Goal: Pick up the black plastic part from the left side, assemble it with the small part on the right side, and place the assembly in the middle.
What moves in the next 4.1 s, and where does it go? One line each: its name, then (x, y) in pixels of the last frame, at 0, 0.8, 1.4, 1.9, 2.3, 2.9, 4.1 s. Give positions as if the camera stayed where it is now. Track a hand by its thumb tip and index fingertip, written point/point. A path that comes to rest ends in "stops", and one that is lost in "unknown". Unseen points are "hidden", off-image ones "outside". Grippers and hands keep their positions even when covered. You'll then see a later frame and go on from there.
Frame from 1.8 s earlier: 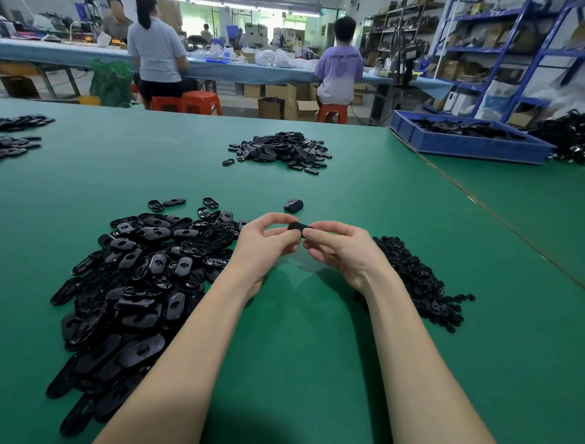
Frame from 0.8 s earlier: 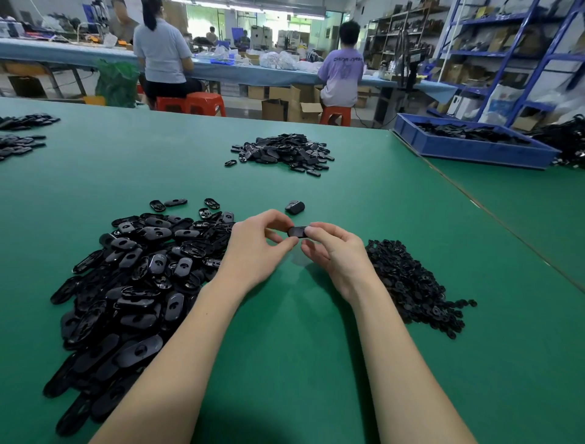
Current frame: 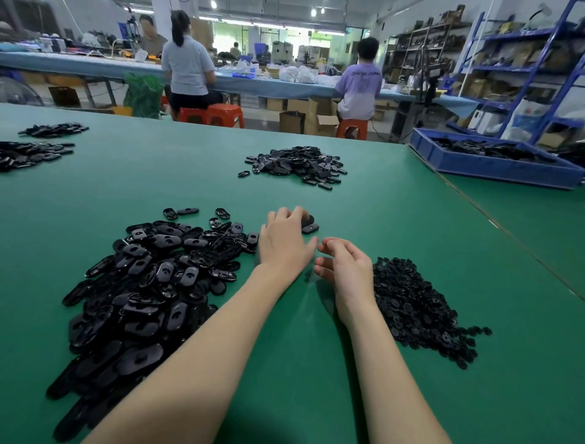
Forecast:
black oval plastic part: hidden hidden (253, 258) (317, 267) (315, 264) (308, 261) (308, 258)
small black round insert: hidden hidden hidden hidden (351, 281) (339, 261) (320, 252)
left hand: (315, 234)/(306, 217) (225, 269)/(225, 263) (256, 260)/(251, 260) (315, 264)/(315, 258) (311, 268)/(309, 258) (313, 271)/(300, 259) (303, 255)/(295, 252)
right hand: (328, 245)/(321, 244) (297, 253)/(295, 259) (296, 255)/(294, 259) (354, 269)/(351, 272) (355, 277)/(355, 276) (341, 257)/(340, 253) (322, 256)/(319, 251)

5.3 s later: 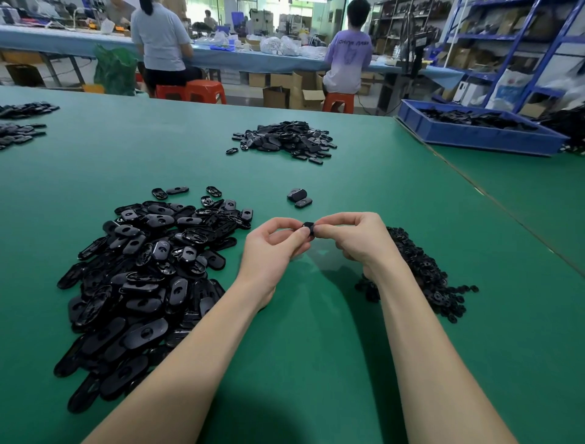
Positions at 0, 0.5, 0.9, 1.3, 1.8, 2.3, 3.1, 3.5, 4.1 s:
black oval plastic part: (308, 230) (308, 233) (307, 230) (307, 233) (294, 219) (302, 197) stops
left hand: (308, 230)/(303, 228) (307, 234)/(307, 227) (308, 238)/(307, 231) (307, 240)/(306, 235) (296, 223)/(290, 217) (307, 195)/(298, 192) (233, 228)/(241, 233) (219, 266)/(227, 254) (237, 240)/(231, 238)
right hand: (312, 227)/(317, 226) (312, 234)/(319, 234) (313, 235)/(318, 231) (312, 238)/(318, 235) (313, 210)/(315, 212) (336, 209)/(326, 210) (299, 215)/(290, 225) stops

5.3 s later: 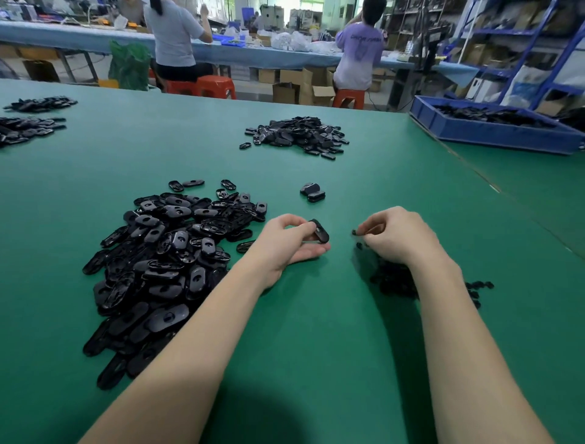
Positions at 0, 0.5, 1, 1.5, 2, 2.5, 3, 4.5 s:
black oval plastic part: (319, 231) (320, 224) (323, 225) (322, 224) (323, 226) (317, 224) (317, 227) (319, 191)
small black round insert: (359, 245) (356, 243) (333, 220) (325, 222) hidden hidden hidden hidden
left hand: (314, 226)/(309, 227) (317, 232)/(313, 221) (318, 226)/(319, 223) (316, 228)/(318, 222) (317, 229)/(320, 223) (317, 234)/(320, 225) (317, 237)/(319, 230) (325, 192)/(313, 186)
right hand: (370, 238)/(358, 238) (359, 237)/(360, 239) (336, 220)/(336, 220) (330, 222)/(330, 222) (324, 224)/(331, 221) (320, 228)/(328, 229) (321, 232)/(328, 233) (323, 221)/(325, 236)

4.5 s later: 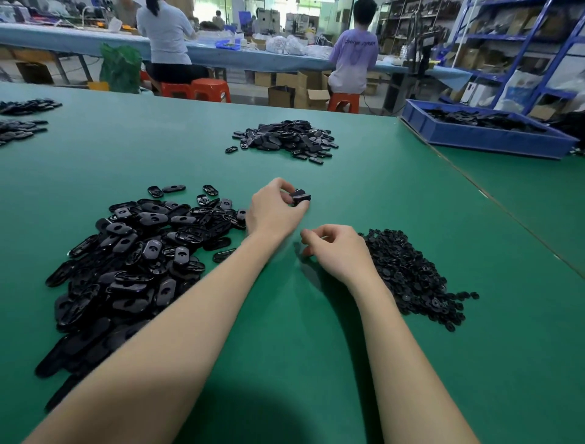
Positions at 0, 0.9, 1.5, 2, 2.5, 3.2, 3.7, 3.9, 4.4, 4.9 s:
black oval plastic part: (224, 255) (276, 249) (313, 245) (309, 243) (302, 236) (302, 237) (303, 234) (301, 234) (297, 235) (294, 229)
small black round insert: hidden hidden (336, 241) (336, 244) (305, 235) (305, 236) hidden hidden hidden hidden
left hand: (307, 199)/(295, 192) (238, 254)/(244, 244) (308, 241)/(312, 233) (300, 245)/(302, 236) (296, 245)/(297, 232) (298, 247)/(298, 233) (298, 242)/(299, 230) (299, 238)/(299, 229) (298, 244)/(297, 236) (291, 237)/(291, 224)
right hand: (303, 229)/(306, 245) (301, 238)/(301, 248) (355, 233)/(347, 236) (342, 240)/(338, 236) (305, 234)/(311, 234) (307, 235)/(311, 237) (305, 231)/(316, 230) (302, 231)/(310, 233) (303, 238)/(309, 240) (300, 230)/(307, 230)

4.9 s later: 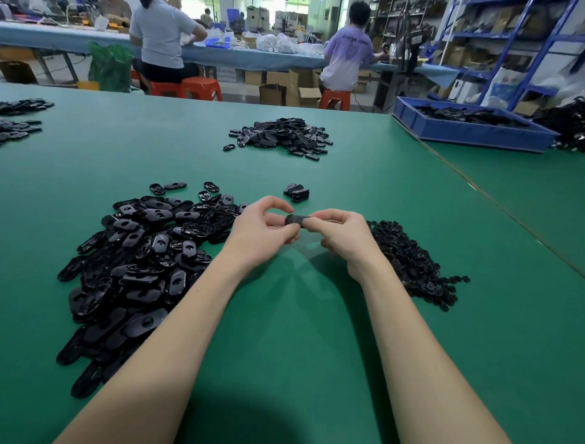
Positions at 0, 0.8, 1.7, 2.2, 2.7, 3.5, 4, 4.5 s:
black oval plastic part: (297, 221) (300, 188) stops
black oval plastic part: hidden hidden hidden hidden (223, 225) (307, 224) (304, 235) (295, 230)
left hand: (294, 229)/(294, 217) (299, 184)/(292, 186) (240, 219)/(256, 219) (227, 236)/(233, 228) (230, 222)/(229, 207) (307, 233)/(300, 230) (303, 239)/(303, 232) (296, 240)/(297, 220)
right hand: (302, 222)/(309, 221) (314, 207)/(305, 225) (307, 212)/(303, 231) (306, 213)/(301, 232) (305, 215)/(300, 233) (335, 216)/(330, 222) (353, 234)/(348, 233) (351, 229)/(346, 229)

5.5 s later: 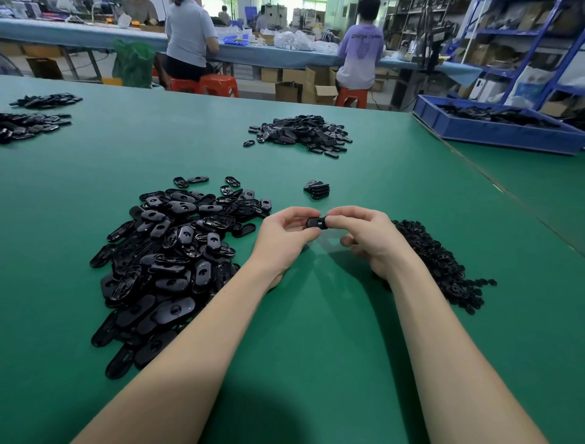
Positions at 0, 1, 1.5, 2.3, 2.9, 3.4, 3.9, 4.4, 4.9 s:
black oval plastic part: (316, 223) (318, 222) (316, 221) (317, 227) (312, 211) (313, 169) (307, 177) stops
left hand: (319, 231)/(320, 214) (320, 232)/(320, 217) (316, 228)/(316, 219) (317, 234)/(316, 225) (310, 220)/(311, 211) (307, 172)/(312, 167) (319, 171)/(318, 165) (272, 206)/(252, 193) (267, 203)/(259, 199)
right hand: (325, 220)/(327, 220) (321, 224)/(325, 224) (317, 223)/(325, 222) (322, 230)/(327, 229) (320, 214)/(326, 210) (334, 206)/(330, 212) (333, 208)/(328, 215) (327, 211)/(322, 216) (324, 212)/(319, 219)

